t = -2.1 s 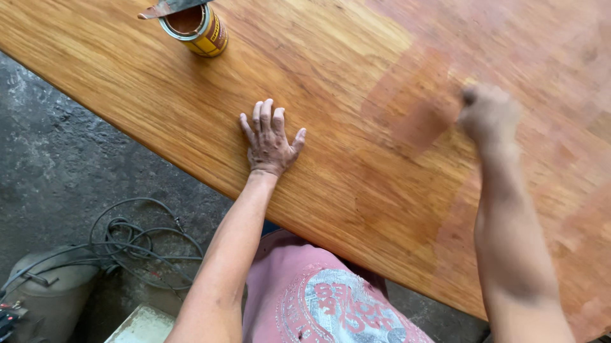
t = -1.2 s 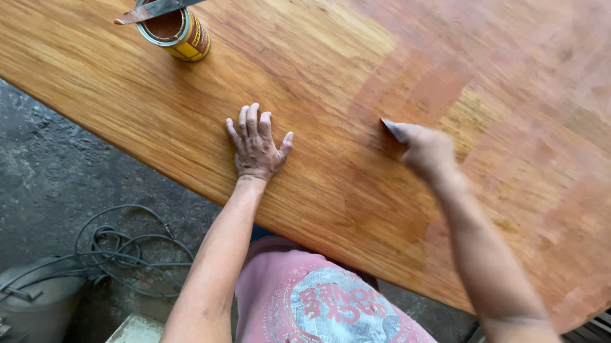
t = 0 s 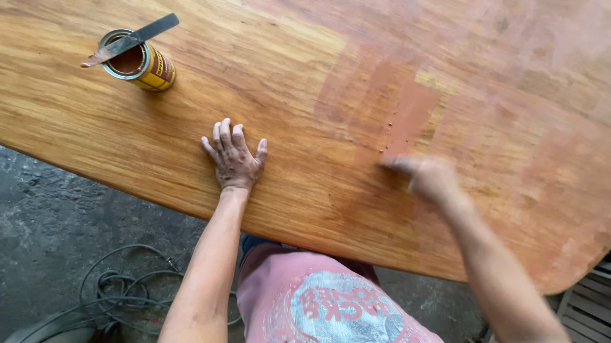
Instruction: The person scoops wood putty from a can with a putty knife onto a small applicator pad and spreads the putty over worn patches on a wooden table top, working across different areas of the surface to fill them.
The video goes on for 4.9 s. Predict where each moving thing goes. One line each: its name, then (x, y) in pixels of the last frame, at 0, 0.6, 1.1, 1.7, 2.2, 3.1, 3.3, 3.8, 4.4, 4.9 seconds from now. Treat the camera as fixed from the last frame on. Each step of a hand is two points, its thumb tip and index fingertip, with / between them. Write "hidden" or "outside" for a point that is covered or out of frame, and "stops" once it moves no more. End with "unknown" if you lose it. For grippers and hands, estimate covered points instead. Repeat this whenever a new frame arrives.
flat rectangular metal scraper: (394, 165) (426, 103) (441, 73) (398, 91) (380, 158) (412, 163) (358, 193) (380, 139) (401, 158) (356, 205)
left hand: (264, 142)/(240, 127) (265, 144)/(239, 126) (265, 145)/(239, 127) (266, 145)/(239, 128) (263, 144)/(237, 128) (263, 142)/(237, 125) (263, 143)/(236, 126) (275, 144)/(242, 125) (289, 228)/(272, 177) (285, 205)/(268, 172)
right hand: (418, 169)/(394, 161) (425, 105)/(418, 109) (440, 76)/(433, 75) (410, 91)/(402, 85) (395, 163)/(384, 151) (417, 165)/(403, 153) (357, 196)/(360, 178) (394, 141)/(375, 133) (400, 159)/(390, 149) (363, 210)/(353, 201)

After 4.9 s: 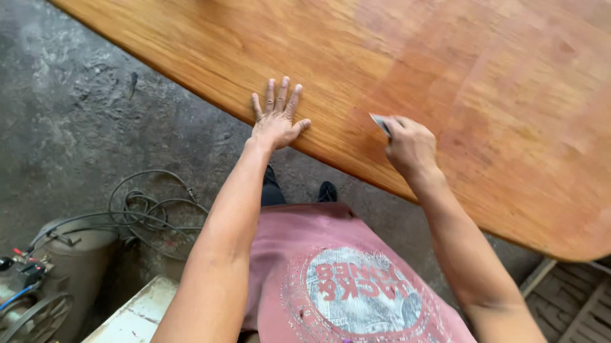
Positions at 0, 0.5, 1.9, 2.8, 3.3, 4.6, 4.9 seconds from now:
flat rectangular metal scraper: (382, 124) (385, 130) (383, 177) (387, 199) (398, 202) (395, 145) (418, 123)
right hand: (388, 130)/(379, 120) (396, 131)/(382, 123) (392, 183)/(383, 173) (396, 200)/(384, 190) (407, 212)/(398, 198) (402, 160)/(399, 154) (417, 136)/(412, 136)

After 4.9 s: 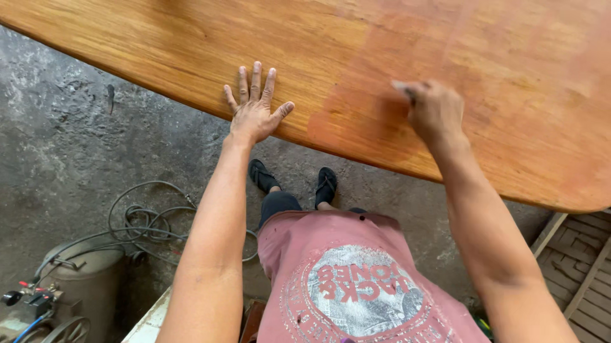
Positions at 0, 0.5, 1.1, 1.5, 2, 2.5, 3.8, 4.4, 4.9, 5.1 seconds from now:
flat rectangular metal scraper: (406, 91) (430, 112) (425, 137) (409, 127) (404, 126) (449, 144) (381, 147) (402, 162) (335, 124) (235, 140)
left hand: (292, 107)/(273, 71) (290, 109)/(271, 71) (292, 111)/(271, 71) (292, 109)/(271, 70) (291, 111)/(270, 72) (290, 110)/(269, 70) (293, 106)/(273, 68) (292, 139)/(278, 110) (190, 200)/(188, 203) (182, 182)/(167, 165)
right hand: (406, 104)/(401, 105) (440, 125)/(432, 108) (444, 140)/(434, 131) (418, 132)/(409, 119) (406, 138)/(393, 128) (445, 163)/(441, 150) (395, 153)/(386, 141) (408, 172)/(402, 164) (335, 138)/(331, 129) (252, 143)/(245, 136)

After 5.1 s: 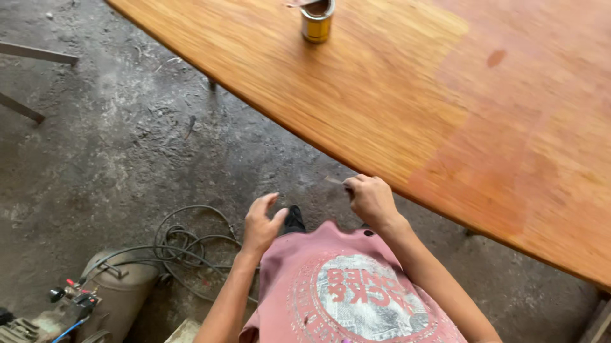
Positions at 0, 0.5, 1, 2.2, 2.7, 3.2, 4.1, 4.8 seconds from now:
flat rectangular metal scraper: (341, 184) (307, 144) (225, 100) (272, 25) (280, 18) (285, 16) (326, 8) (314, 11)
narrow metal putty knife: (304, 3) (304, 3) outside outside (327, 22) (326, 30) outside (321, 4)
left hand: (285, 211)/(275, 194) (304, 147)/(302, 143) (210, 99)/(214, 105) (261, 24)/(267, 26) (269, 19)/(274, 22) (276, 18)/(280, 19) (313, 9)/(319, 12) (299, 14)/(305, 12)
right hand: (356, 189)/(350, 182) (320, 147)/(317, 134) (343, 7)/(335, 0) (345, 16)/(349, 20) (353, 51)/(356, 54) (345, 62)/(348, 61) (349, 29)/(353, 21) (336, 47)/(340, 32)

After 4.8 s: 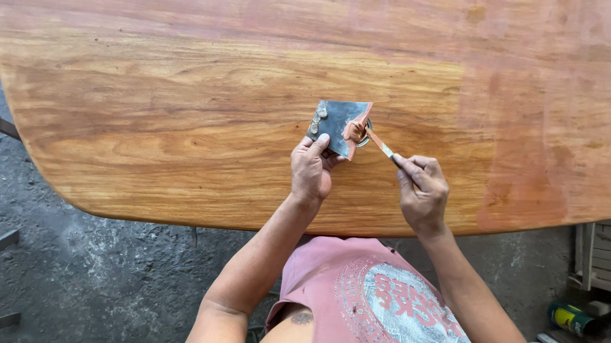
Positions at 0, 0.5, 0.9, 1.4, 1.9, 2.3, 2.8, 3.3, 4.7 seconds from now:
flat rectangular metal scraper: (340, 127) (304, 132) (275, 156) (332, 183) (362, 204) (329, 209) (412, 171) (466, 61) (447, 132)
open yellow can of wood putty: (361, 134) (361, 134) (344, 133) (429, 100) (397, 72) (300, 74) (324, 76) stops
narrow metal putty knife: (387, 152) (367, 133) (342, 124) (437, 87) (399, 62) (296, 65) (327, 73) stops
left hand: (324, 135)/(329, 130) (286, 141)/(291, 138) (264, 167)/(270, 157) (318, 190)/(320, 179) (346, 214)/(349, 206) (312, 218)/(316, 210) (405, 155)/(398, 164) (349, 135)/(321, 128) (347, 140)/(321, 132)
right hand: (399, 168)/(399, 156) (381, 148)/(379, 138) (340, 155)/(351, 106) (418, 117)/(438, 81) (388, 80)/(400, 50) (298, 94)/(295, 46) (424, 167)/(406, 162) (467, 63)/(465, 59) (456, 126)/(443, 120)

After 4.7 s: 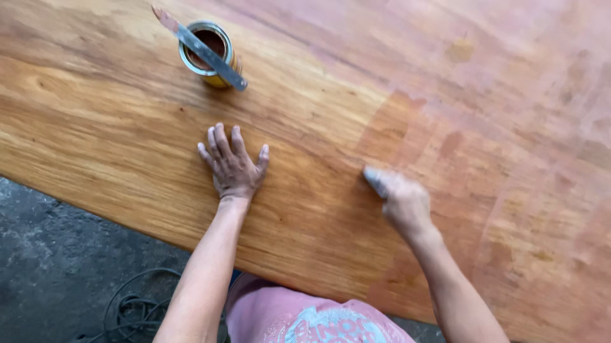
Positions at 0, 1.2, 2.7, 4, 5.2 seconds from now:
flat rectangular metal scraper: (376, 181) (430, 61) (339, 218) (300, 293) (358, 277)
left hand: (266, 148)/(234, 128) (263, 153)/(231, 132) (244, 223)/(202, 164) stops
right hand: (390, 178)/(377, 165) (434, 71)/(413, 58) (343, 227)/(341, 218) (301, 303)/(293, 289) (361, 284)/(350, 273)

